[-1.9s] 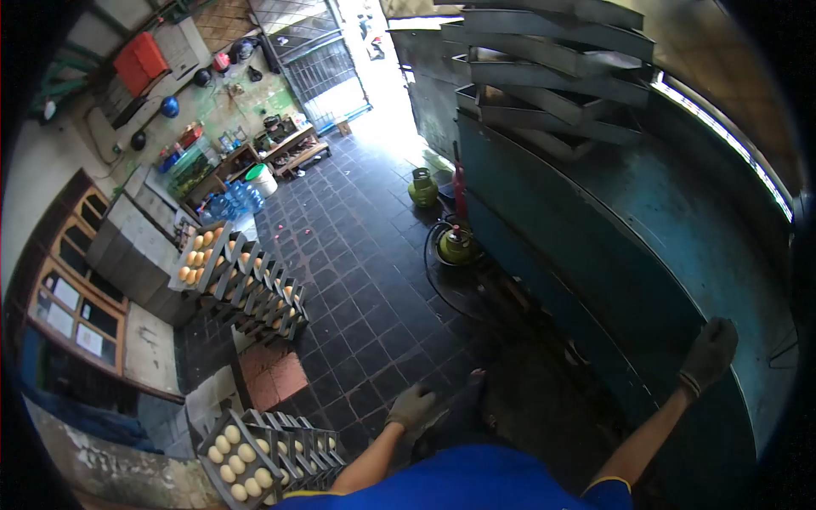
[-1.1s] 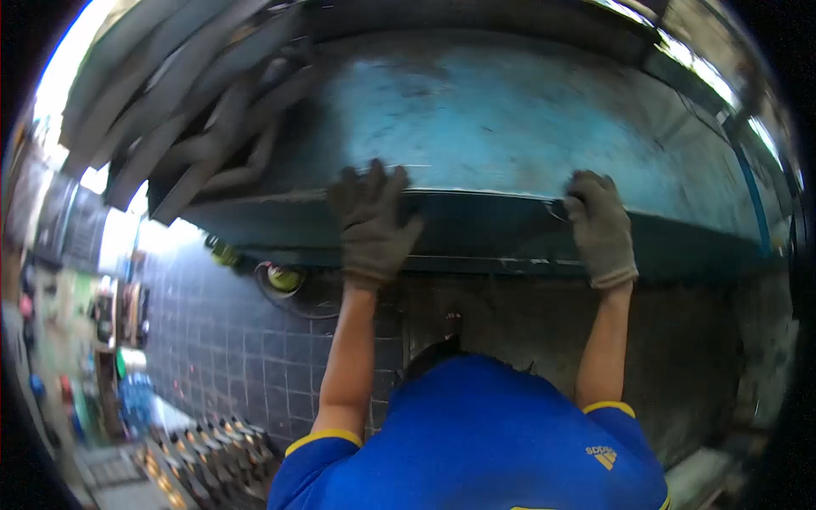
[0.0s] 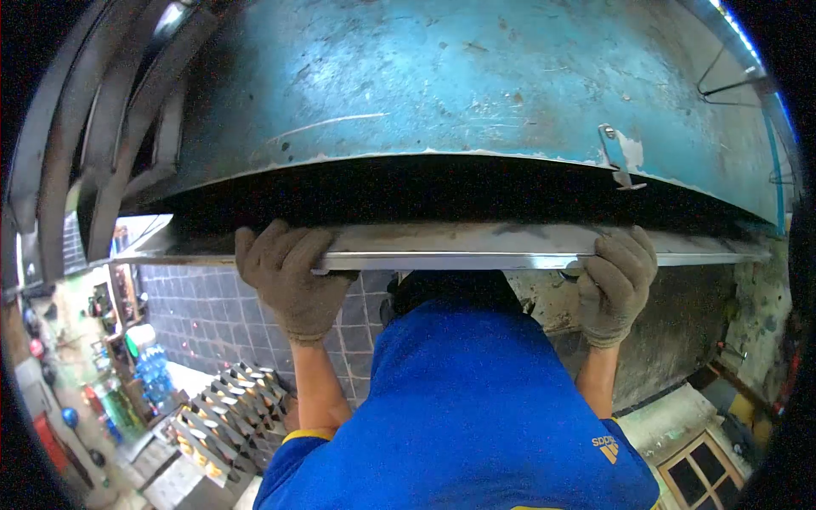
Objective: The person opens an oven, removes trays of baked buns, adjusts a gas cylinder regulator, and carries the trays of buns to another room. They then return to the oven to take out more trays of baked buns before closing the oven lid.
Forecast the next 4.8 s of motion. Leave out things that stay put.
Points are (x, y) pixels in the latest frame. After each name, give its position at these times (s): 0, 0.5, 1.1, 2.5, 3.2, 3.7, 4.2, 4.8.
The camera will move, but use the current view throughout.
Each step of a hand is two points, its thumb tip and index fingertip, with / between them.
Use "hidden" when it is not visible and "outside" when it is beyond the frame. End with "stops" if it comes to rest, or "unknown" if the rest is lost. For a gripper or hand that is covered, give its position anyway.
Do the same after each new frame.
teal metal oven door: (446, 249) (433, 249) (479, 243) (480, 179) (430, 187) (410, 201) (402, 266) (430, 249)
left hand: (350, 252)/(327, 233) (344, 267)/(326, 247) (354, 252)/(327, 236) (379, 174)/(336, 121) (372, 229)/(322, 160) (342, 277)/(304, 225) (334, 332)/(325, 293) (300, 174)/(298, 165)
right hand: (576, 276)/(589, 264) (574, 282)/(587, 268) (578, 282)/(596, 267) (591, 163)/(625, 138) (594, 195)/(594, 170) (605, 246)/(614, 230) (509, 357)/(506, 351) (499, 355)/(518, 343)

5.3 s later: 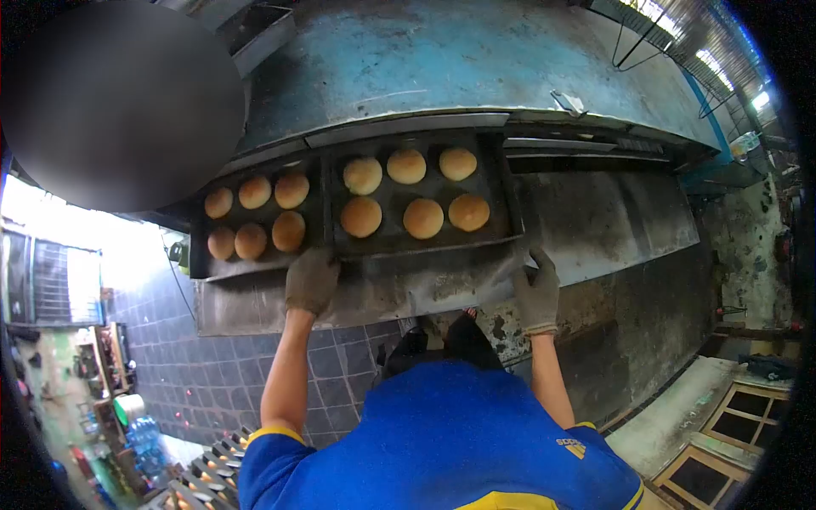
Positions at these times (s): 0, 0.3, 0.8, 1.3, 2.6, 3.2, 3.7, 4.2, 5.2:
dark baking tray of buns: (255, 217) (282, 247) (334, 342) stops
dark baking tray of buns: (418, 191) (432, 230) (475, 273) stops
silver baking tray of buns: hidden hidden (577, 149) (581, 174) (592, 238) stops
round golden bun: hidden hidden hidden (538, 183) hidden (571, 272) (572, 266) (574, 275) (610, 260)
round golden bun: (468, 212) (485, 280) (491, 282) stops
left hand: (335, 264)/(333, 258) (355, 336)/(356, 326) (432, 373)/(410, 343) (483, 415)/(459, 405) (509, 446)/(493, 441) (504, 447)/(488, 443) (508, 447)/(493, 442) (504, 453)/(488, 450) (496, 464)/(480, 460)
right hand: (522, 269)/(533, 254) (563, 258)/(565, 252) (570, 154)/(572, 136) (596, 216)/(598, 211) (574, 316)/(561, 317) (582, 312)/(570, 311) (587, 299)/(568, 293) (585, 309)/(556, 307) (632, 309)/(597, 269)

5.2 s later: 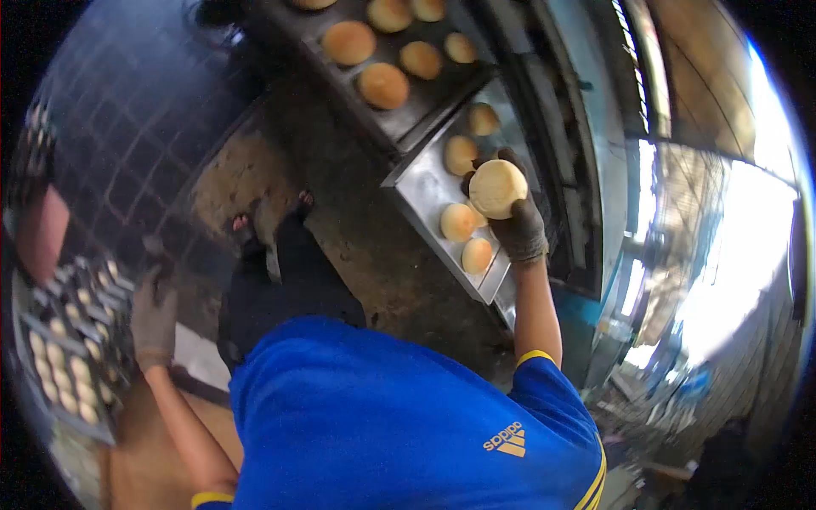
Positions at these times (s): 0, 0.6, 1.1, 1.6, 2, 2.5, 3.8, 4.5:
round golden bun: (497, 189) (493, 236) (443, 187) (430, 185) stops
round golden bun: (383, 85) (383, 85) (383, 85) (383, 85) (382, 82) (370, 77) (384, 70) (395, 63)
left hand: (167, 294)/(156, 269) (170, 306)/(161, 291) (168, 331)/(161, 319) (177, 330)/(169, 318) (174, 319)/(168, 310) (206, 348)/(197, 338) (195, 346)/(187, 339) (177, 29)/(169, 26)
right hand: (519, 204)/(500, 154) (575, 283)/(539, 211) (459, 219)/(468, 173) (474, 208)/(499, 166) (392, 99)/(409, 59) (362, 81)/(369, 50) (373, 88)/(388, 47) (343, 136)/(331, 135)

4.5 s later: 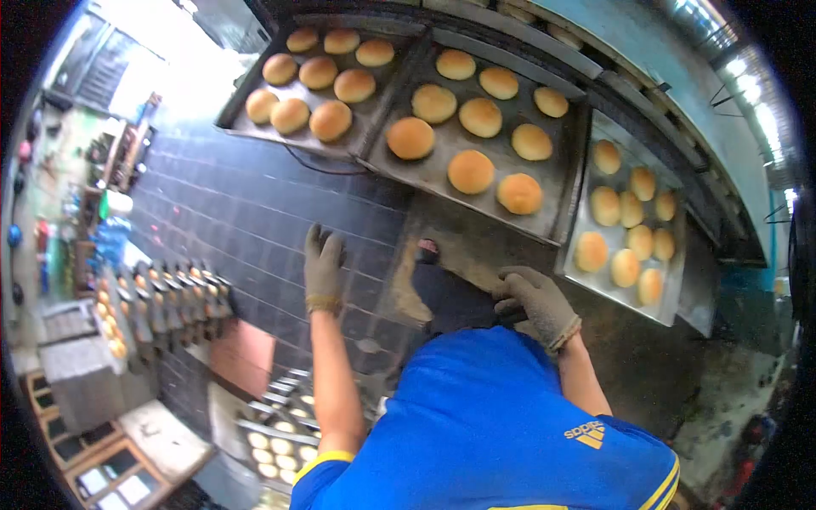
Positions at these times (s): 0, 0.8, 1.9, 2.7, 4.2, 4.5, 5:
dark baking tray of buns: (316, 82) (286, 84) (309, 193) (280, 186) (280, 186) (275, 165) (267, 131)
dark baking tray of buns: (482, 125) (476, 133) (398, 132) (398, 132) (398, 132) (386, 247) (365, 273)
silver baking tray of buns: (627, 223) (627, 223) (627, 223) (636, 229) (380, 113) (392, 120) (358, 131)
round golden bun: (590, 251) (590, 251) (590, 251) (606, 282) (307, 154) (319, 159) (295, 187)
round golden bun: (519, 194) (519, 213) (491, 143) (491, 143) hidden hidden hidden
left hand: (334, 236)/(320, 226) (286, 157)/(293, 152) (276, 152)/(280, 142) (270, 217)/(244, 196) (230, 151)/(235, 139) (287, 192)/(294, 183) (259, 218)/(263, 199)
right hand: (512, 280)/(502, 272) (473, 231)/(461, 217) (506, 191)/(496, 213) (592, 313)/(584, 301) (524, 222)/(513, 217) (472, 234)/(467, 218) (468, 256)/(470, 238)

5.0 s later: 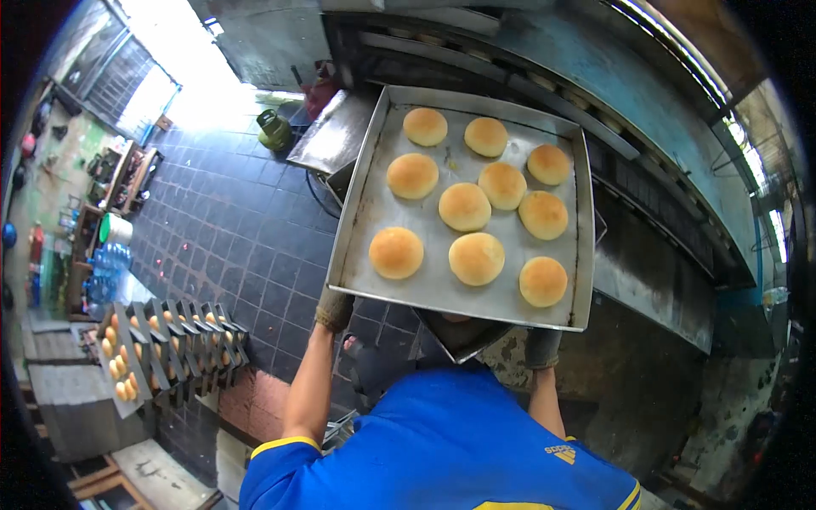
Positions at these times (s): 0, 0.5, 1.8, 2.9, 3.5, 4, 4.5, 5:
teal metal oven door: (631, 261) (631, 261) (631, 261) (631, 261) (631, 261) (536, 194) (598, 153) (572, 159)
dark baking tray of buns: (342, 185) (180, 269) (131, 403) hidden hidden hidden hidden hidden
dark baking tray of buns: (459, 334) (309, 349) (141, 377) hidden hidden hidden hidden hidden
silver baking tray of buns: (469, 207) (205, 282) (95, 372) (88, 354) stops
round golden bun: (396, 252) (209, 327) (122, 395) hidden hidden hidden hidden hidden
left hand: (356, 281)/(358, 262) (181, 377)/(186, 366) (133, 421)/(128, 417) (203, 377)/(206, 375) (349, 229)/(361, 237) (429, 188)/(438, 203) (503, 66)/(505, 80) (422, 134)/(429, 141)
right hand: (551, 315)/(547, 300) (345, 329)/(349, 304) (126, 359)/(125, 356) (290, 403)/(305, 398) (421, 376)/(428, 369) (584, 324)/(597, 323) (674, 173)/(703, 177) (684, 155)/(697, 162)

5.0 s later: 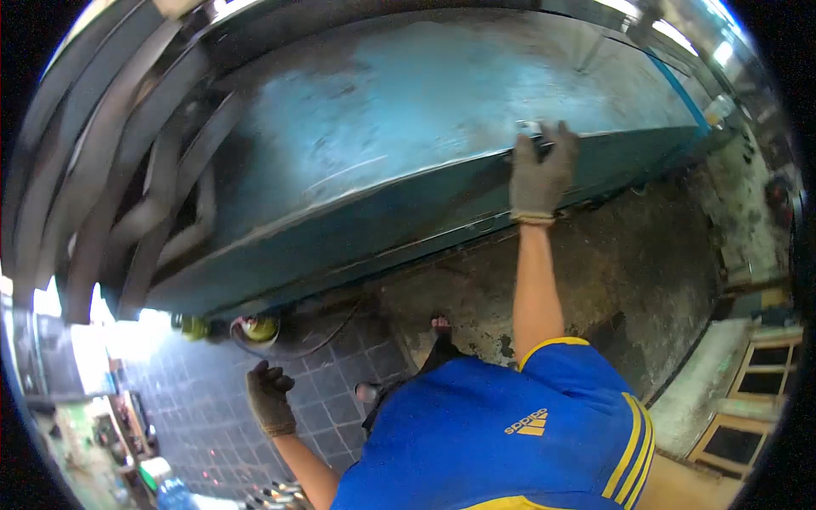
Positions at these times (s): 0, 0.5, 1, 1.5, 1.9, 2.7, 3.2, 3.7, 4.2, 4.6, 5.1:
teal metal oven door: (408, 210) (344, 202) (344, 202) hidden hidden hidden hidden hidden hidden hidden hidden
left hand: (258, 369)/(269, 361) (196, 492)/(201, 482) (146, 432)/(151, 426) (166, 386)/(173, 386) (207, 365)/(212, 363) (239, 374)/(246, 368) stops
right hand: (519, 135)/(545, 125) (337, 304)/(329, 296) (191, 349)/(194, 353) (200, 349)/(207, 346) (213, 331)/(219, 327) (220, 336)/(226, 331) stops

